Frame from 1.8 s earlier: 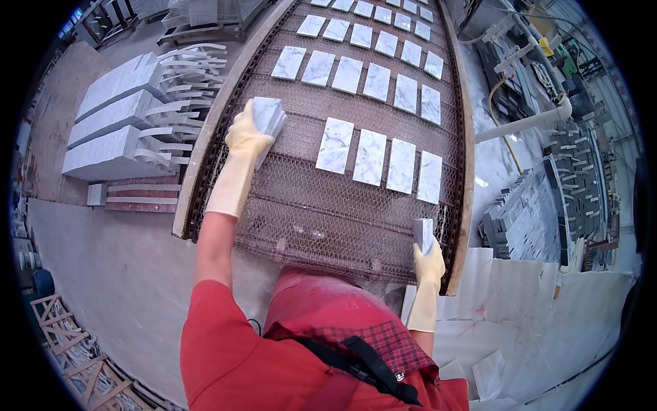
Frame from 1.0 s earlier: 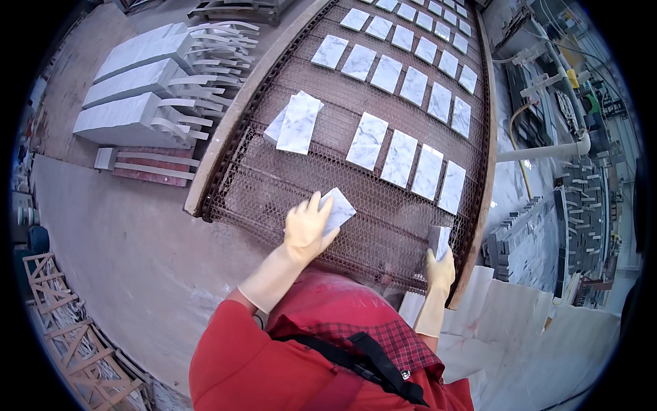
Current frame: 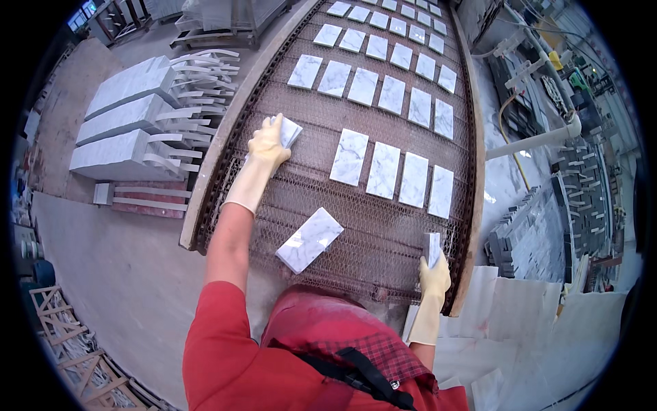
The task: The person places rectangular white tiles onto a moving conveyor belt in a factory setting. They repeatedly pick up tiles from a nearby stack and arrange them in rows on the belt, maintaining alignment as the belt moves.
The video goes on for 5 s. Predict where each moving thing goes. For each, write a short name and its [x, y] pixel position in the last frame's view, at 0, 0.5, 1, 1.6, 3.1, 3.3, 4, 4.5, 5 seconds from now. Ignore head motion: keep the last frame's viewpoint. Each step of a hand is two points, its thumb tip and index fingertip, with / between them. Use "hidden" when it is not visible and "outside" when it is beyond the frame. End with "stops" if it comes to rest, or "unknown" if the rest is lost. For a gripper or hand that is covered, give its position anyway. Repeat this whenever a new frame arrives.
white marble tile: [257, 155] [257, 155] [257, 155] [279, 143] [278, 132] [277, 132] [283, 132] [282, 138] [282, 138]
white marble tile: hidden [269, 166] [269, 166] [277, 146] [312, 145] stops
white marble tile: [285, 135] [261, 200] [262, 229] [274, 235] stops
left hand: [284, 155]/[276, 115] [262, 223]/[241, 182] [274, 213]/[260, 186] [281, 158]/[264, 128] [290, 143]/[281, 122] [284, 147]/[279, 126] [287, 145]/[283, 124] [322, 155]/[318, 138] [323, 156]/[318, 137]

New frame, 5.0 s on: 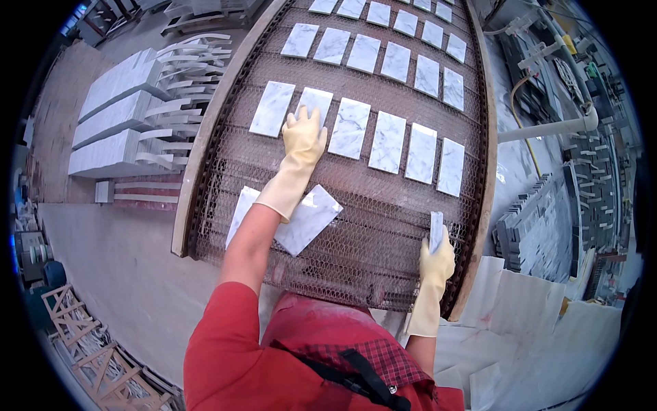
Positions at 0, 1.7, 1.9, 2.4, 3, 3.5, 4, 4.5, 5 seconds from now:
stack of white marble tiles: [309, 220] [309, 220] [309, 220] [309, 220] [309, 220] [315, 212] [291, 234] [274, 285] [283, 293]
stack of white marble tiles: [436, 231] [400, 271] [400, 271] [398, 272] [395, 270] [396, 271] [397, 270] stops
white marble tile: [242, 214] [240, 198] [240, 201] stops
white marble tile: hidden hidden hidden [331, 239] [364, 221] [357, 232] stops
left hand: [322, 130]/[315, 108] [256, 210]/[232, 176] [251, 208]/[226, 175] [336, 265]/[319, 218] [363, 239]/[361, 205] [313, 229]/[316, 183] [302, 243]/[274, 193] [277, 291]/[266, 253] [292, 287]/[308, 265]
right hand: [425, 239]/[445, 225] [394, 277]/[407, 269] [394, 278]/[408, 270] [391, 278]/[409, 269] [387, 277]/[406, 268] [388, 278]/[407, 266] [389, 276]/[408, 265] stops

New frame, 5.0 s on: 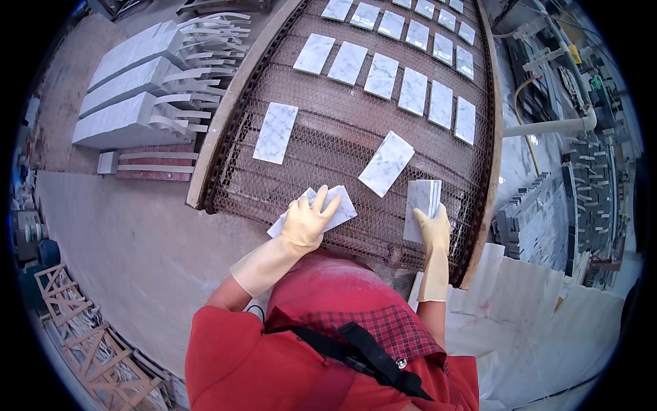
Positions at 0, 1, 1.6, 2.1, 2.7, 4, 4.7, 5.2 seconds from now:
stack of white marble tiles: [318, 211] [337, 201] [337, 201] [337, 201] [337, 201] [324, 209] [329, 209] [332, 209]
stack of white marble tiles: [423, 207] [418, 206] [417, 207] [419, 207] [419, 205] [396, 163] [426, 173] [436, 180]
white marble tile: [386, 163] [392, 156] [336, 135] [320, 133] [317, 139] stops
left hand: [316, 224]/[337, 196] [392, 177]/[394, 147] [342, 147]/[333, 111] [331, 141]/[322, 110] [365, 151]/[355, 126] [317, 230]/[315, 194] stops
right hand: [417, 211]/[431, 205] [412, 210]/[429, 204] [412, 211]/[427, 204] [414, 210]/[429, 204] [416, 208]/[429, 203] [395, 158]/[396, 159] [427, 167]/[425, 169] [442, 173]/[438, 178]

